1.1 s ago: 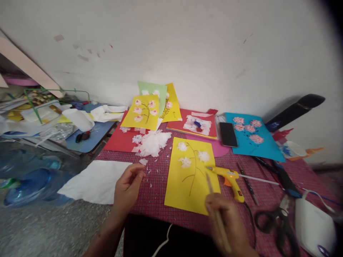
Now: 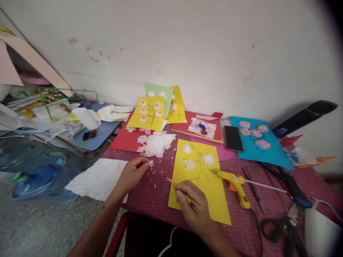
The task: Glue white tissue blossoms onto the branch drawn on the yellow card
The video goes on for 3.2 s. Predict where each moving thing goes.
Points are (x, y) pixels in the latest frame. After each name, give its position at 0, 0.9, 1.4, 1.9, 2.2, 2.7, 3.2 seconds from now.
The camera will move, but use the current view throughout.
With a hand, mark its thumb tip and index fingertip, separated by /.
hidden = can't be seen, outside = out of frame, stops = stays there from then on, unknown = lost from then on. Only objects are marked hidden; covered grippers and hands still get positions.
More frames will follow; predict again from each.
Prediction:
pointed wooden stick: (182, 193) (192, 196) (198, 157) (186, 154) (186, 155) stops
small white tissue piece: (151, 163) (170, 179) (188, 165) hidden hidden hidden hidden
left hand: (150, 163)/(151, 165) (170, 181)/(172, 180) (184, 166)/(185, 170) (184, 163)/(183, 167) (184, 163)/(183, 166) (182, 166)/(184, 168) unknown
right hand: (179, 193)/(174, 190) (185, 195)/(181, 194) (192, 160)/(192, 166) (184, 157)/(188, 163) (184, 158)/(188, 162) stops

